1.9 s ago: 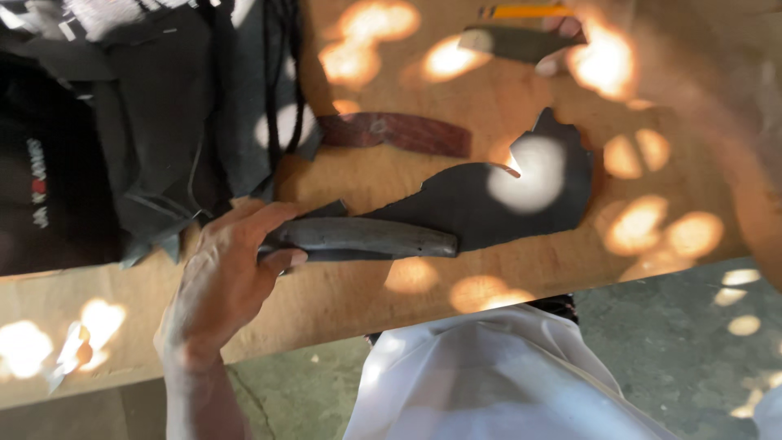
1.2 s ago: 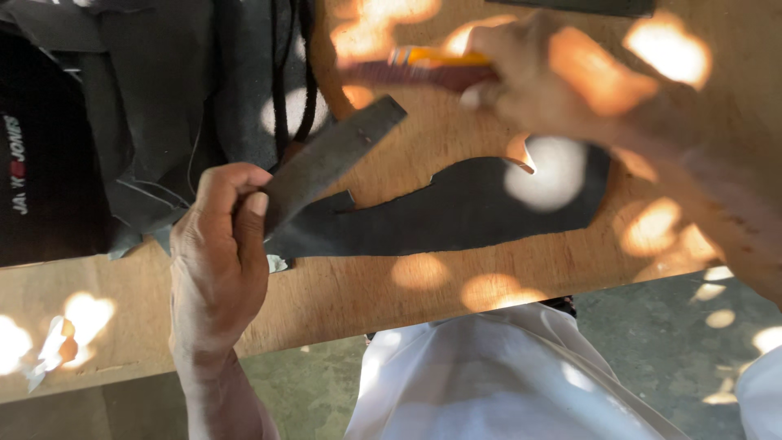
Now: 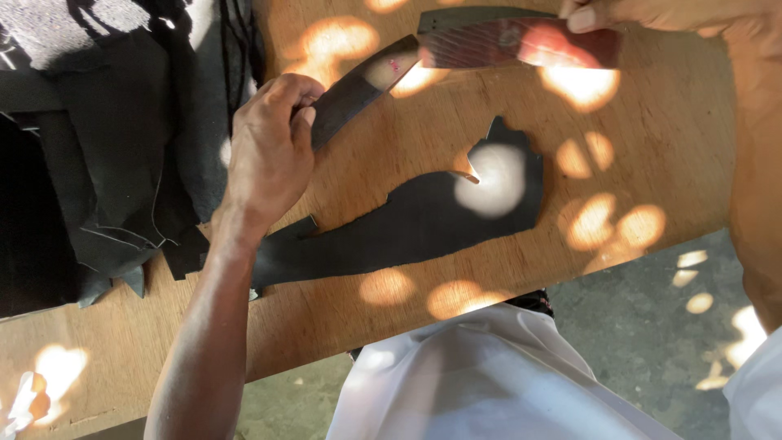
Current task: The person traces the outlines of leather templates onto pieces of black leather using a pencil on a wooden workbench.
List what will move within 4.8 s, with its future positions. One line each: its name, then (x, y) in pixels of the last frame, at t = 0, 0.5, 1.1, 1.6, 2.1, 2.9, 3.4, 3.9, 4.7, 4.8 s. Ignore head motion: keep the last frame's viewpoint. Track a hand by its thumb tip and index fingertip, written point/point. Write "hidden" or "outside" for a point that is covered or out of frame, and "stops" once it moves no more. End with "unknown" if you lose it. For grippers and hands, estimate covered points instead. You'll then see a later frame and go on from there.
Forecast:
irregular black leather piece: (422, 220) (422, 220) (381, 216) (387, 225) (332, 221) (317, 231) (337, 253) (337, 276) (372, 261) (375, 261)
yellow pencil: hidden hidden hidden hidden (479, 171) (461, 152) (444, 165) (421, 179) (424, 181) (440, 167)
red textured leather template: (519, 43) (534, 63) (497, 73) stops
long dark template with pink mark: (348, 95) (321, 100) stops
curved olive-gray leather template: (477, 15) (477, 15) (498, 85) (511, 129) (441, 203) (439, 198) (424, 210) (418, 220) (423, 221) (423, 225)
left hand: (308, 107)/(316, 92) (411, 163)/(407, 112) (557, 194)/(521, 134) (319, 282)/(289, 224) (185, 234)/(186, 224) (210, 279)/(178, 221) (268, 314)/(225, 220) (302, 337)/(259, 272) (340, 286)/(332, 246) (342, 288)/(332, 248)
right hand: (580, 26)/(576, 25) (538, 61)/(532, 49) (502, 74)/(496, 66) (467, 118)/(462, 110) (462, 170)/(457, 163) (464, 169)/(463, 161) (450, 180)/(458, 176) (429, 193)/(445, 191) (441, 181)/(442, 164) (461, 173)/(453, 158)

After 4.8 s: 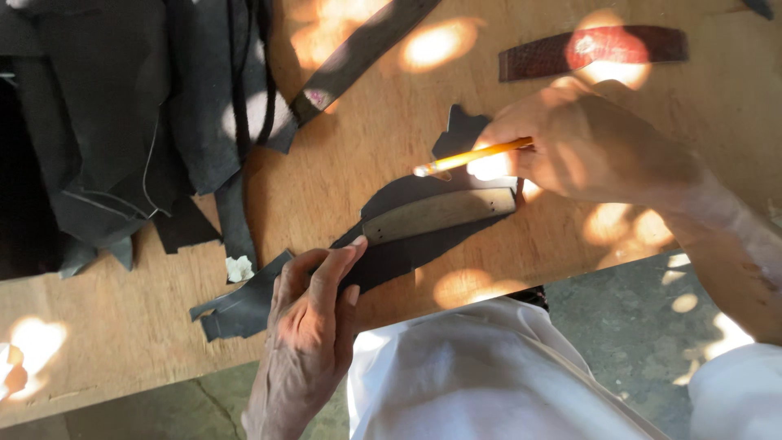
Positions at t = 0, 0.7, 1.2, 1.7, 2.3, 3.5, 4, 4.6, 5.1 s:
irregular black leather piece: (391, 254) (364, 266) stops
yellow pencil: (477, 155) (540, 169) (540, 160) (524, 170) (471, 127) (368, 174) (502, 152) (488, 167) (641, 103)
curved olive-gray leather template: (440, 213) (457, 210) (457, 203) (436, 211) (454, 194) stops
left hand: (355, 286)/(349, 242) (344, 301)/(319, 241) (345, 298)/(310, 233) (480, 300)/(456, 237) (523, 300)/(459, 219) (525, 301)/(482, 218) (520, 300)/(468, 213) (525, 297)/(472, 210) (523, 280)/(505, 202)
right hand: (500, 165)/(493, 146) (523, 211)/(510, 180) (527, 205)/(509, 176) (523, 200)/(536, 180) (424, 191)/(417, 183) (357, 218)/(357, 213) (506, 194)/(490, 170) (490, 193)/(480, 180) (557, 157)/(559, 150)

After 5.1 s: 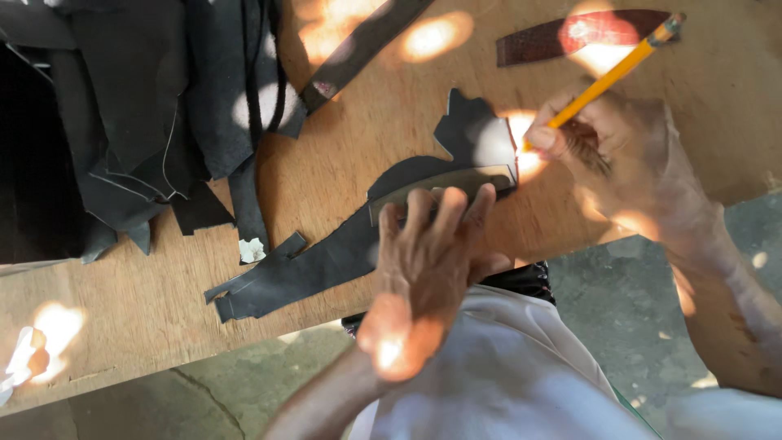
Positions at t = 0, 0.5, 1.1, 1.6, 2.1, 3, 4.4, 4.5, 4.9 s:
irregular black leather piece: (360, 241) (360, 241) (360, 241) (360, 241) (360, 241) (360, 241) outside outside outside
yellow pencil: (599, 86) (601, 120) (443, 230) (596, 183) (569, 202) (448, 175) outside outside outside
curved olive-gray leather template: (442, 185) (442, 185) (442, 185) (442, 185) (442, 185) (455, 179) (610, 95) stops
left hand: (504, 255)/(485, 183) (451, 214)/(491, 186) (444, 122)/(475, 122) (462, 168)/(482, 162) (485, 175)/(479, 188) (350, 205)/(351, 171) (275, 76)/(272, 38) (268, 56)/(264, 18) outside
right hand: (529, 138)/(531, 133) (564, 166)/(555, 154) (405, 242)/(401, 230) (539, 198)/(530, 190) (569, 217)/(540, 200) (468, 187)/(465, 155) outside outside outside

